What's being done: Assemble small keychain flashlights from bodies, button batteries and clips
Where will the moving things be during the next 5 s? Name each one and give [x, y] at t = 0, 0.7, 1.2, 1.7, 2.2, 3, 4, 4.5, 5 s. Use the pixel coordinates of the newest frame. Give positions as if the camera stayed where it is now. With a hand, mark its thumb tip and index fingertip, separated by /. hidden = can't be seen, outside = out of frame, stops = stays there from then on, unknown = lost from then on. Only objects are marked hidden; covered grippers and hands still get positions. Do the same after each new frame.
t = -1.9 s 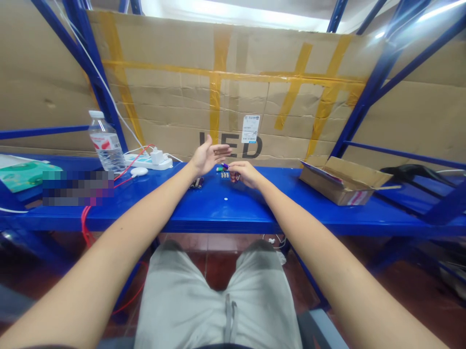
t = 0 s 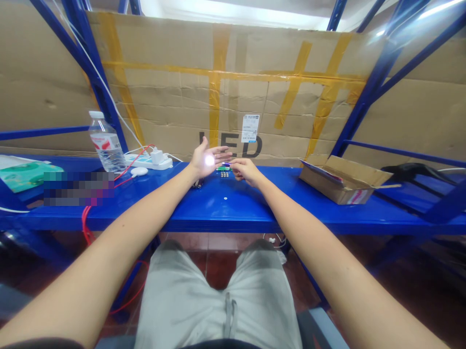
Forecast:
purple flashlight body: hidden hidden hidden hidden hidden [202, 191] [200, 186] [213, 186] [213, 186]
left hand: [207, 134]/[230, 147] [206, 134]/[230, 148] [208, 134]/[230, 149] [209, 134]/[230, 148] [224, 159]/[224, 158] [216, 168]/[219, 168] [202, 181]/[208, 178] [206, 177]/[208, 176] [208, 175]/[213, 178]
right hand: [228, 167]/[232, 167] [229, 167]/[232, 167] [230, 166]/[235, 169] [229, 166]/[232, 169] [231, 163]/[228, 159] [236, 168]/[228, 167] [247, 164]/[236, 163] [233, 170]/[224, 170] [241, 164]/[232, 164]

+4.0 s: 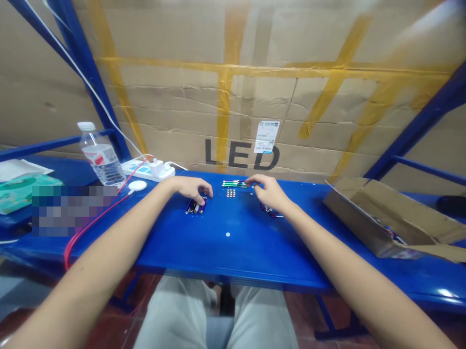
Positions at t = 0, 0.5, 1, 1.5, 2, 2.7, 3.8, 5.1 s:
purple flashlight body: [202, 205] [216, 208] [216, 208] [223, 197] [237, 183] [239, 192] stops
left hand: [203, 205]/[211, 199] [208, 199]/[211, 196] [212, 195]/[217, 197] [221, 206]/[222, 202] [229, 181]/[233, 184] [224, 198]/[223, 202] [233, 190]/[238, 190] [236, 192]/[239, 194]
right hand: [258, 187]/[244, 184] [240, 193]/[229, 193] [250, 187]/[240, 186] [246, 189]/[239, 188] [238, 192]/[240, 188] [242, 200]/[237, 197] [242, 197]/[238, 194] [242, 201]/[239, 199]

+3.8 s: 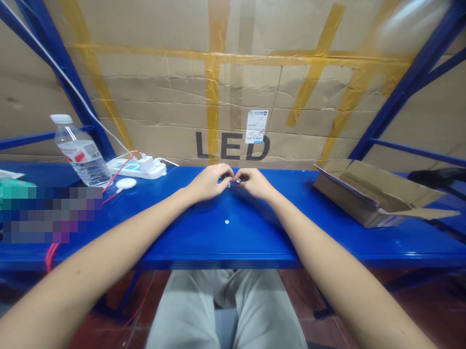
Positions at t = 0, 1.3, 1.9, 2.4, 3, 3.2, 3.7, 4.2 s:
purple flashlight body: [236, 179] [237, 180] [237, 182] [237, 182] [236, 181] [237, 181] [232, 179] [205, 162]
left hand: [228, 178]/[233, 179] [231, 181]/[234, 183] [225, 183]/[232, 184] [222, 188]/[226, 193] [228, 179]/[230, 181] [233, 182]/[235, 184] [232, 182]/[231, 180] [205, 155]/[204, 154]
right hand: [237, 185]/[234, 183] [238, 191]/[235, 189] [238, 191]/[234, 188] [239, 191]/[235, 188] [239, 191]/[235, 188] [238, 190]/[235, 188] [230, 191]/[229, 180] [211, 192]/[204, 190]

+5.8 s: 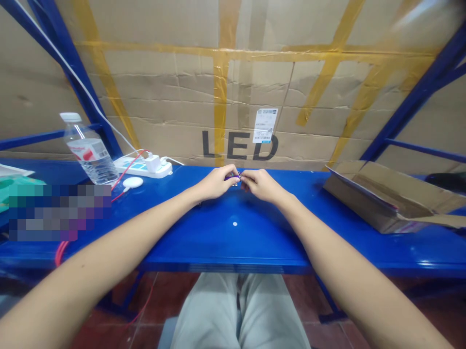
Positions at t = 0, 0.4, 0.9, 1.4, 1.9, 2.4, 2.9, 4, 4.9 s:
red carabiner clip: hidden hidden hidden hidden hidden hidden hidden [245, 185] [242, 176]
left hand: [239, 178]/[238, 179] [238, 183]/[235, 189] [240, 178]/[239, 183] [239, 175]/[239, 179] [244, 181]/[243, 178] [246, 177]/[241, 187] [244, 181]/[244, 184] [237, 179]/[236, 177] [241, 173]/[236, 175]
right hand: [242, 178]/[244, 187] [241, 185]/[245, 193] [243, 183]/[247, 191] [240, 183]/[246, 191] [241, 182]/[247, 189] [244, 179]/[249, 186] [245, 180]/[250, 188] [250, 182]/[248, 182] [240, 172]/[241, 172]

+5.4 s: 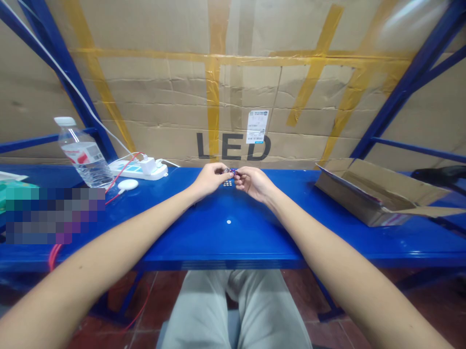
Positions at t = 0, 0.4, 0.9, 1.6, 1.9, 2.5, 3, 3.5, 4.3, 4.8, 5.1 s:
purple flashlight body: [230, 172] [230, 172] [232, 174] [231, 173] [229, 173] [230, 171] [229, 175] [226, 181] stops
left hand: [234, 174]/[230, 176] [235, 175]/[231, 176] [232, 173]/[231, 175] [232, 171]/[231, 174] [229, 170]/[229, 173] [234, 170]/[234, 165] [216, 147]/[239, 156] [209, 146]/[233, 160] stops
right hand: [235, 172]/[240, 172] [235, 175]/[245, 173] [238, 173]/[242, 176] [239, 175]/[237, 178] [238, 173]/[239, 176] [230, 178]/[232, 183] [231, 178]/[231, 184] [227, 183]/[228, 189] stops

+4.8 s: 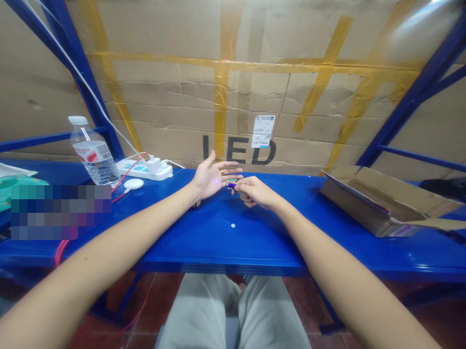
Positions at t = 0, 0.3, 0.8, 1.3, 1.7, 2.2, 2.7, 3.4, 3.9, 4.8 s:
purple flashlight body: [232, 186] [233, 184] [232, 186] [232, 186] [233, 184] [233, 183] [236, 185] [232, 184] [235, 185] [232, 174]
red carabiner clip: hidden hidden hidden [236, 191] [238, 190] [238, 189] [241, 189] [245, 189] [240, 197] [246, 176]
left hand: [216, 149]/[240, 165] [215, 149]/[239, 165] [215, 150]/[240, 166] [217, 150]/[239, 167] [217, 151]/[239, 167] [218, 151]/[241, 168] [239, 184]/[237, 183] [228, 185]/[229, 182] [232, 183]/[229, 181] [225, 172]/[226, 172]
right hand: [233, 189]/[235, 193] [234, 188]/[235, 192] [233, 190]/[233, 193] [236, 189]/[236, 194] [239, 187]/[239, 194] [238, 188]/[239, 195] [238, 189]/[242, 194] [246, 185]/[249, 183] [241, 193]/[244, 193] [246, 178]/[245, 177]

